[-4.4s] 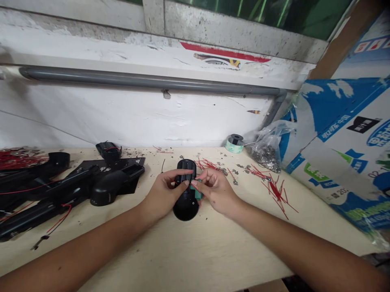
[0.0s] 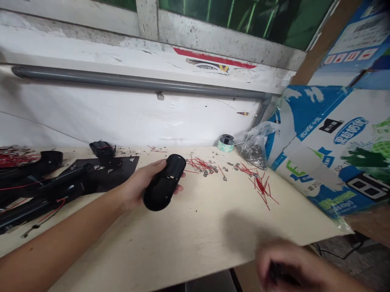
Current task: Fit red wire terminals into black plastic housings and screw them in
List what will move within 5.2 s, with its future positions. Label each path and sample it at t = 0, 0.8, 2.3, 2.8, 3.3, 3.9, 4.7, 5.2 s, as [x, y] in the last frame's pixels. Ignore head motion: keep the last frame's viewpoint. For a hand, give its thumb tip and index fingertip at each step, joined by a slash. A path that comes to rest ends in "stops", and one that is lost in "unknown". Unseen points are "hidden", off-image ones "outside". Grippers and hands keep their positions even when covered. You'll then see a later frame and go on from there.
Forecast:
black plastic housing: [165, 182] [173, 173] [153, 157] [130, 150] [160, 160] [171, 171] [153, 162] [154, 162]
green-handled screwdriver: hidden [192, 189] [233, 154] [243, 149] [251, 145] hidden hidden hidden
left hand: [169, 162]/[178, 164] [180, 176]/[167, 164] [162, 172]/[153, 162] [149, 156]/[133, 154] [165, 174]/[158, 161] [178, 186]/[177, 172] [67, 168]/[75, 152] [61, 184]/[79, 165]
right hand: [253, 267]/[253, 265] [176, 198]/[178, 190] [222, 157]/[224, 144] unknown

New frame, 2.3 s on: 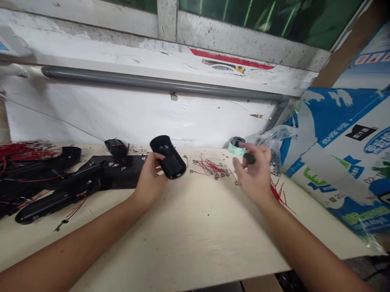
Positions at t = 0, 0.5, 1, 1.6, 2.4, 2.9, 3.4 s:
black plastic housing: [168, 157] [145, 149] [173, 160] [185, 172] [165, 162] stops
black plastic housing with red wires: [85, 173] [85, 173] [85, 173] [85, 173] [85, 173] [83, 172] [73, 129]
green-handled screwdriver: [249, 158] [258, 153] [266, 149] hidden hidden hidden hidden
left hand: [174, 172]/[165, 162] [161, 156]/[146, 153] [176, 174]/[169, 161] [190, 187]/[188, 173] [86, 163]/[93, 148] [79, 179]/[95, 161] [103, 123]/[92, 110]

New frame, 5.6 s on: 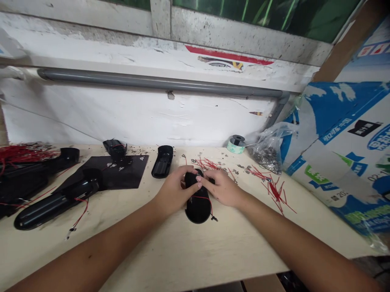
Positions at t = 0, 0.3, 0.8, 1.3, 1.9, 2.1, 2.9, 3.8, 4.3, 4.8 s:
black plastic housing with red wires: [197, 197] [197, 195] [198, 192] [194, 195] [192, 197] [192, 199] stops
green-handled screwdriver: hidden hidden hidden hidden [209, 165] [204, 170] [204, 172] [202, 175] [202, 176] [205, 171]
left hand: [201, 183]/[198, 173] [201, 182]/[195, 169] [197, 179]/[196, 174] [196, 174]/[193, 172] [197, 176]/[196, 177] [198, 178]/[199, 180] [199, 181]/[197, 186] [197, 184]/[197, 187] [198, 184]/[197, 189] [199, 180]/[197, 185]
right hand: [198, 178]/[208, 187] [198, 176]/[207, 185] [199, 172]/[205, 181] [198, 175]/[201, 182] [204, 167]/[205, 165] [200, 172]/[201, 170] [198, 174]/[200, 174] [198, 176]/[198, 183] [199, 177]/[204, 185] [202, 171]/[204, 178]

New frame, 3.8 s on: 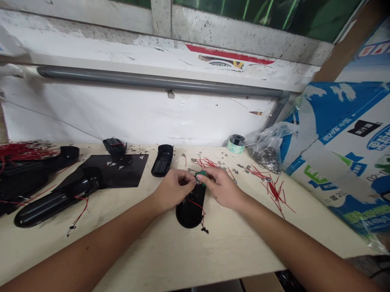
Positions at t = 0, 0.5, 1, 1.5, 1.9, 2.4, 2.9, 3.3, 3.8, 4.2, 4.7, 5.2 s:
black plastic housing with red wires: [191, 203] [191, 203] [191, 201] [190, 195] [203, 194] [203, 186] [203, 183] [204, 187] [203, 191] [204, 187] stops
left hand: [197, 183]/[197, 186] [198, 183]/[197, 188] [198, 179]/[197, 183] [194, 172]/[192, 172] [187, 177]/[207, 173] [188, 173]/[197, 173] [194, 175]/[200, 177] [197, 177]/[202, 181] [197, 176]/[200, 180] [198, 177]/[201, 181] [193, 173]/[199, 175] [193, 174]/[200, 176]
right hand: [198, 175]/[198, 182] [198, 176]/[203, 184] [201, 170]/[204, 177] [198, 171]/[206, 184] [203, 168]/[208, 176] [206, 162]/[210, 175] [209, 160]/[208, 170] [209, 161]/[212, 174] [205, 165]/[206, 177] [207, 162]/[211, 176] [209, 160]/[208, 172] [209, 161]/[209, 173]

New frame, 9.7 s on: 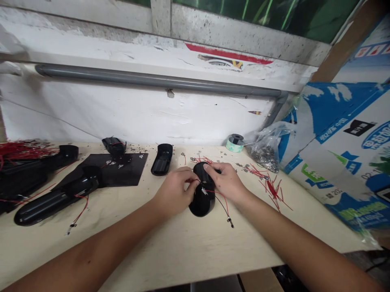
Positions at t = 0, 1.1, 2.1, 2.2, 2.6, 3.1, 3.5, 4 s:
left hand: [196, 181]/[199, 186] [197, 179]/[200, 185] [196, 181]/[201, 184] [197, 181]/[201, 185] [197, 177]/[200, 182] [197, 173]/[201, 178] stops

